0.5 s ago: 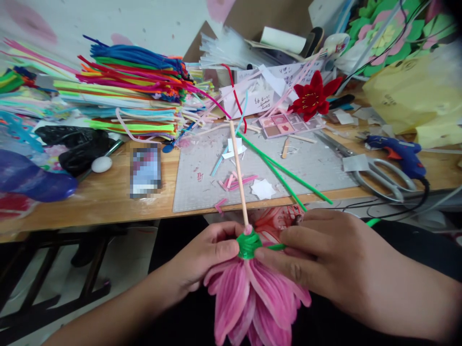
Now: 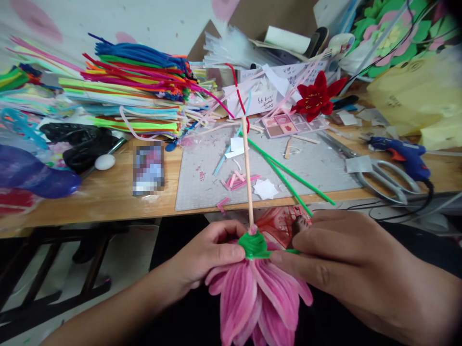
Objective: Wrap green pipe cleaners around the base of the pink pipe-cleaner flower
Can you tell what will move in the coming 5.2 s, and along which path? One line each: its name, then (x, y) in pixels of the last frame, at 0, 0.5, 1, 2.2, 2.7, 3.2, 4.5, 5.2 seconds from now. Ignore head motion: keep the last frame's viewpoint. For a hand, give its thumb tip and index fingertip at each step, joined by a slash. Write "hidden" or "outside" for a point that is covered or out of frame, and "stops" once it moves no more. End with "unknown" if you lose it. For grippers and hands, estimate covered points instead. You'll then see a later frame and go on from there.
pink pipe-cleaner flower on a wooden stick: (254, 288) (255, 289) (255, 293) (258, 291) (264, 292) (264, 292) (276, 303) (273, 337)
green pipe cleaner: (268, 251) (262, 254) (275, 257) (265, 256) (276, 256) (279, 258) (273, 264) (267, 290)
left hand: (248, 253)/(249, 240) (250, 251)/(248, 241) (250, 254)/(249, 241) (256, 256)/(251, 243) (253, 262)/(256, 240) (257, 261)/(257, 242) (268, 273)/(267, 256) (245, 300)/(262, 268)

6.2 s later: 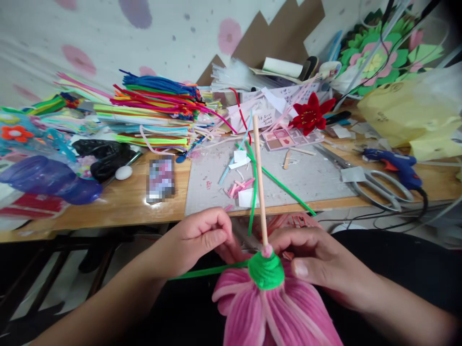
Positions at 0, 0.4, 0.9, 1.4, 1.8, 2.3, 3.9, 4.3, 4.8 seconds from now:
pink pipe-cleaner flower on a wooden stick: (271, 308) (263, 296) (266, 297) (269, 299) (264, 291) (271, 315) (267, 299) (268, 301) (268, 303)
green pipe cleaner: (235, 267) (231, 260) (233, 260) (236, 255) (234, 258) (241, 260) (225, 272) (225, 270) (224, 275)
left hand: (230, 230)/(231, 245) (213, 224)/(209, 241) (199, 223)/(191, 241) (196, 268)/(207, 277) (194, 246)/(198, 258) (222, 264)/(236, 245) (265, 246)/(264, 242) (267, 249)/(264, 245) (269, 251)/(264, 247)
right hand: (289, 271)/(265, 259) (291, 269)/(262, 262) (298, 270)/(267, 264) (301, 267)/(269, 263) (297, 269)/(268, 270) (296, 267)/(269, 263) (277, 248)/(281, 270) (284, 276)/(269, 268) (278, 263)/(281, 259)

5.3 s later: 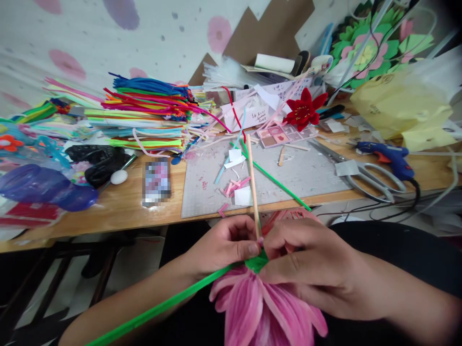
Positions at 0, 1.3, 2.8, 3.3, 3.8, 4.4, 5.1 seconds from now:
pink pipe-cleaner flower on a wooden stick: (260, 302) hidden hidden hidden (250, 291) (263, 308) (277, 314)
green pipe cleaner: (213, 278) hidden hidden (136, 253) (304, 234) (283, 260) (266, 222)
left hand: (263, 250)/(260, 242) (269, 239)/(261, 236) unknown

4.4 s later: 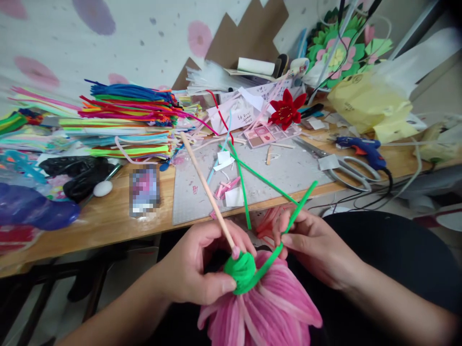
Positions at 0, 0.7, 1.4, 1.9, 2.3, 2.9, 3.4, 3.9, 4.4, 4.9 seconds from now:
pink pipe-cleaner flower on a wooden stick: (254, 308) (266, 311) (252, 309) (254, 309) (247, 308) (256, 317) (243, 306) (242, 307) (249, 316) (251, 313)
green pipe cleaner: (273, 258) (255, 222) (248, 282) (228, 259) (230, 261) (232, 266) (239, 262) (239, 264) (232, 265) (246, 290)
left hand: (231, 286)/(245, 261) (243, 315)/(269, 264) (246, 301)/(251, 265) (221, 266)/(222, 270) unknown
right hand: (280, 239)/(283, 235) (246, 246)/(247, 233) (262, 259)/(263, 263) (265, 285)/(262, 270) (267, 275)/(250, 269) (247, 288)/(254, 279) (251, 281)/(249, 282) (249, 294)/(243, 283) (240, 298)/(252, 280) (255, 288)/(256, 288)

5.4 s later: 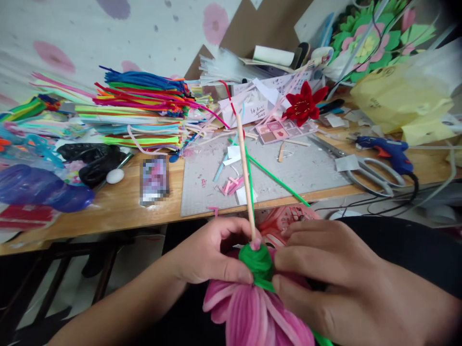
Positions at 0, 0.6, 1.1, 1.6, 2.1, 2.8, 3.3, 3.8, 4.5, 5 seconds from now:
pink pipe-cleaner flower on a wooden stick: (256, 308) (271, 304) (293, 300) (289, 301) (302, 343) (285, 298) (286, 273) (286, 282) (286, 300) (291, 297)
green pipe cleaner: (266, 284) (285, 277) (289, 264) (285, 265) (292, 306) (284, 262) (281, 244) (275, 249) (281, 263) (281, 261)
left hand: (257, 289)/(256, 252) (257, 307)/(265, 262) (277, 302)/(286, 249) (265, 276)/(273, 250) (275, 324)/(288, 292) (256, 242)/(265, 241) (258, 225)/(261, 229) (270, 239)/(272, 226) (268, 268)/(269, 245) (277, 274)/(271, 247)
right hand: (283, 275)/(286, 293) (295, 267)/(301, 279) (292, 260)/(313, 263) (294, 260)/(308, 277) (302, 306)/(331, 310) (293, 262)/(316, 274) (290, 251)/(317, 256) (286, 260)/(302, 253) (292, 267)/(301, 274) (289, 261)/(291, 250)

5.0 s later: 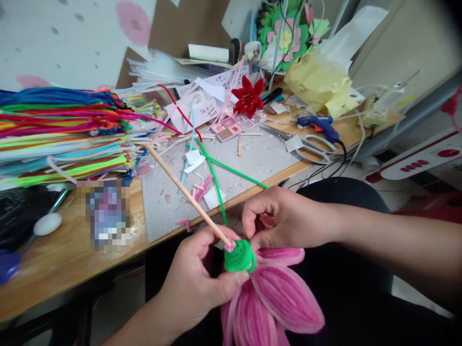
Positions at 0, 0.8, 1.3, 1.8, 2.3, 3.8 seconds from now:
pink pipe-cleaner flower on a wooden stick: (260, 290) (247, 285) (248, 285) (249, 288) (243, 288) (249, 280)
green pipe cleaner: (245, 259) (235, 261) (233, 257) (236, 262) (232, 264) (240, 261)
left hand: (245, 272)/(236, 248) (233, 255)/(230, 230) (227, 243)/(230, 242) (233, 253)/(231, 245) (232, 264)/(232, 243) (237, 259)/(234, 241)
right hand: (252, 256)/(253, 244) (247, 268)/(238, 262) (252, 254)/(245, 260) (259, 259)/(247, 270) (246, 261)/(240, 261) (249, 253)/(248, 249)

